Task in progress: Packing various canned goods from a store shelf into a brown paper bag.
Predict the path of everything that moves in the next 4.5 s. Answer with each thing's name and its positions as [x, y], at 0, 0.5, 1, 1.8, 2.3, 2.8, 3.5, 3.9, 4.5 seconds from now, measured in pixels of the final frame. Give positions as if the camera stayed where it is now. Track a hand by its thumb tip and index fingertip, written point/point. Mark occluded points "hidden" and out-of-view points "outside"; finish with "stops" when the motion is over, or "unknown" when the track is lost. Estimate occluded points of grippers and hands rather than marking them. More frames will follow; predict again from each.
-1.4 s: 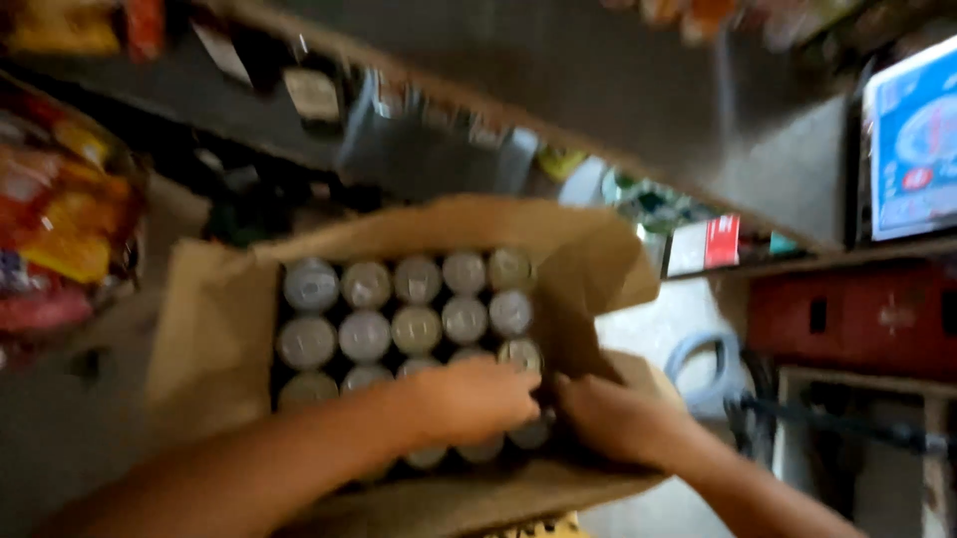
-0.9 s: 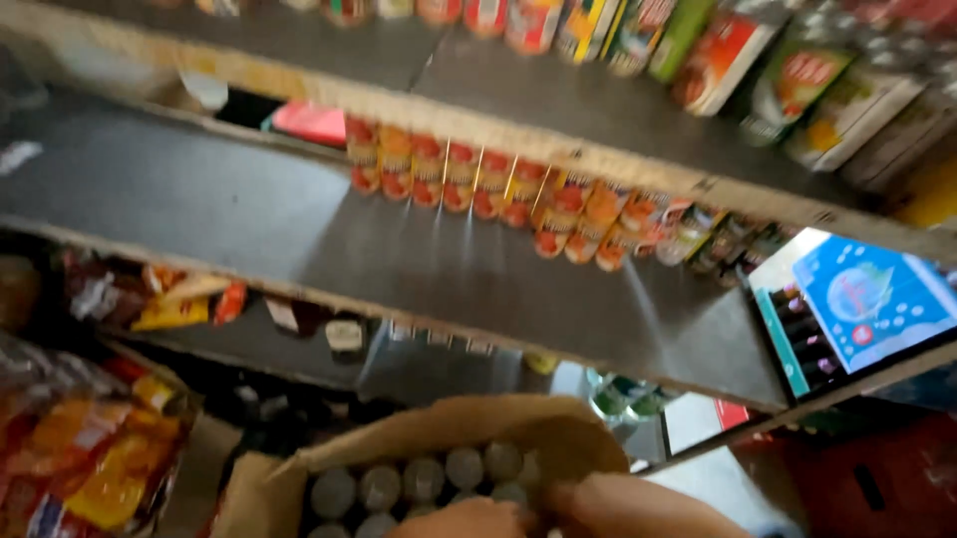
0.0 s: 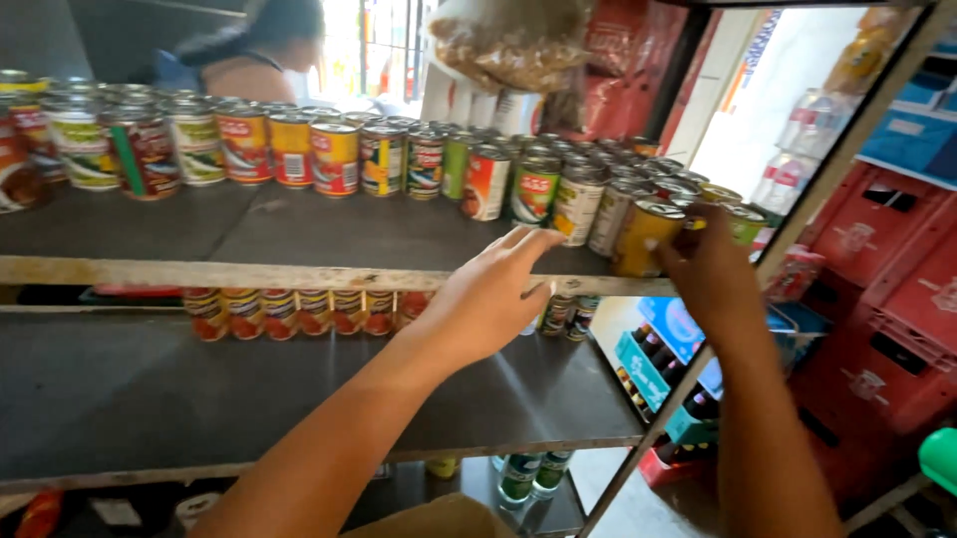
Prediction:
yellow can with pull-tab lid: [646, 236] [605, 223] [595, 246] [452, 503] outside outside outside outside outside
left hand: [547, 290]/[556, 239] [595, 250]/[580, 220] [567, 285]/[578, 206] outside/[435, 463] outside outside outside outside [402, 502]/[413, 486]
right hand: [653, 243]/[693, 215] [604, 256]/[634, 224] [561, 278]/[620, 219] [451, 526]/[449, 458] outside/[424, 537] outside outside outside [431, 535]/[407, 527]

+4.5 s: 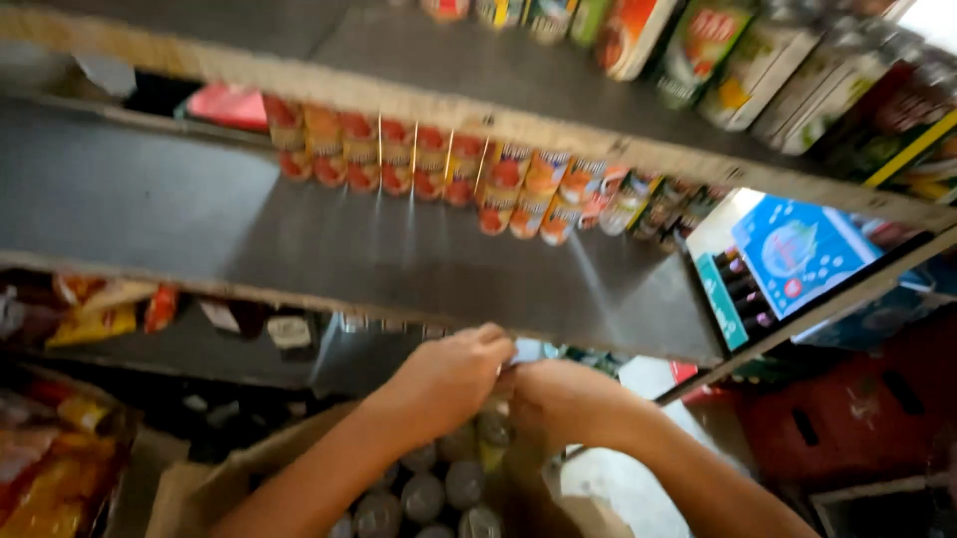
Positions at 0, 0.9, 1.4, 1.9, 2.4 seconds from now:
green 555 sardine can: [703, 49] [706, 50] [686, 57] [684, 49] [733, 34]
left hand: [497, 381]/[509, 368] [692, 44]/outside [650, 99]/outside [656, 77]/outside [662, 128]/outside
right hand: [518, 415]/[495, 402] [721, 47]/outside [703, 66]/[747, 23] [681, 71]/outside [710, 67]/outside

